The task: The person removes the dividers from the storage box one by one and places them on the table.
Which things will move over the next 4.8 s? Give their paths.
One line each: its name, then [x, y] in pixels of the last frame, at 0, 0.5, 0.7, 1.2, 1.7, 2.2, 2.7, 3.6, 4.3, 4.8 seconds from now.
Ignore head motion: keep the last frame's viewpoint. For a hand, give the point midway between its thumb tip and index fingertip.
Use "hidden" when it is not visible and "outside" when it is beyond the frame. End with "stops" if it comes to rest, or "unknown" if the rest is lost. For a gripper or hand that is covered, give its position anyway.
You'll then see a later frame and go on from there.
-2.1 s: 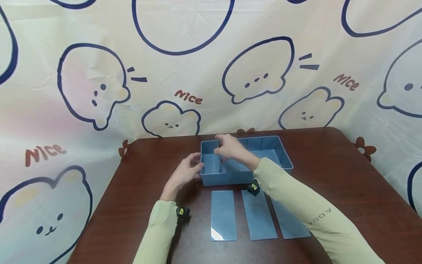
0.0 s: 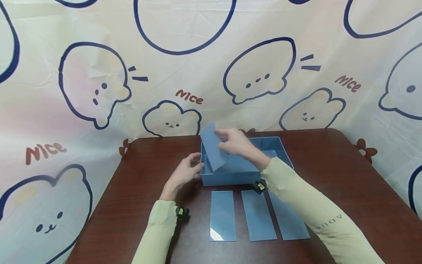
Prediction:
blue plastic divider: [214, 147] [216, 149] [218, 151] [220, 157] [220, 164] [225, 165] [233, 165] [243, 168] [249, 170] [252, 169]
right hand: [213, 137] [216, 140] [218, 143] [221, 148] [223, 155] [227, 156] [235, 156] [245, 160] [251, 160] [254, 159]

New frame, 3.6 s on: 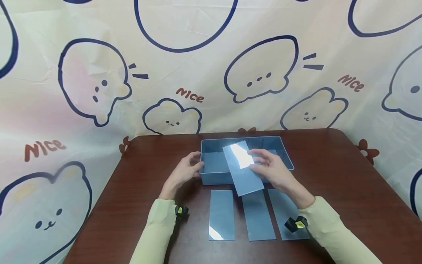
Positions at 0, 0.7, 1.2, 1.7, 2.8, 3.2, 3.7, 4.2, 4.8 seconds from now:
blue plastic divider: [243, 168] [249, 170] [252, 169] [258, 168] [276, 171] [281, 170] [290, 174] [297, 172] [307, 174]
right hand: [245, 159] [251, 160] [254, 159] [260, 159] [278, 160] [283, 161] [292, 166] [300, 165] [311, 168]

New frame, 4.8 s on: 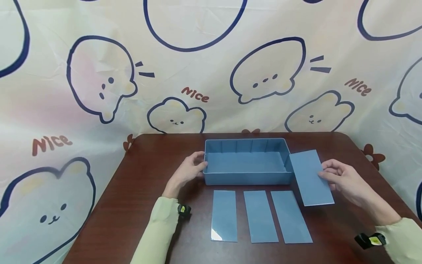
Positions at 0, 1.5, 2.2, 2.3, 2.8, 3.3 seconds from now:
blue plastic divider: [311, 177] [324, 187] [321, 192] [321, 193] [318, 194] [318, 197]
right hand: [315, 171] [329, 181] [324, 186] [323, 186] [320, 188] [318, 190]

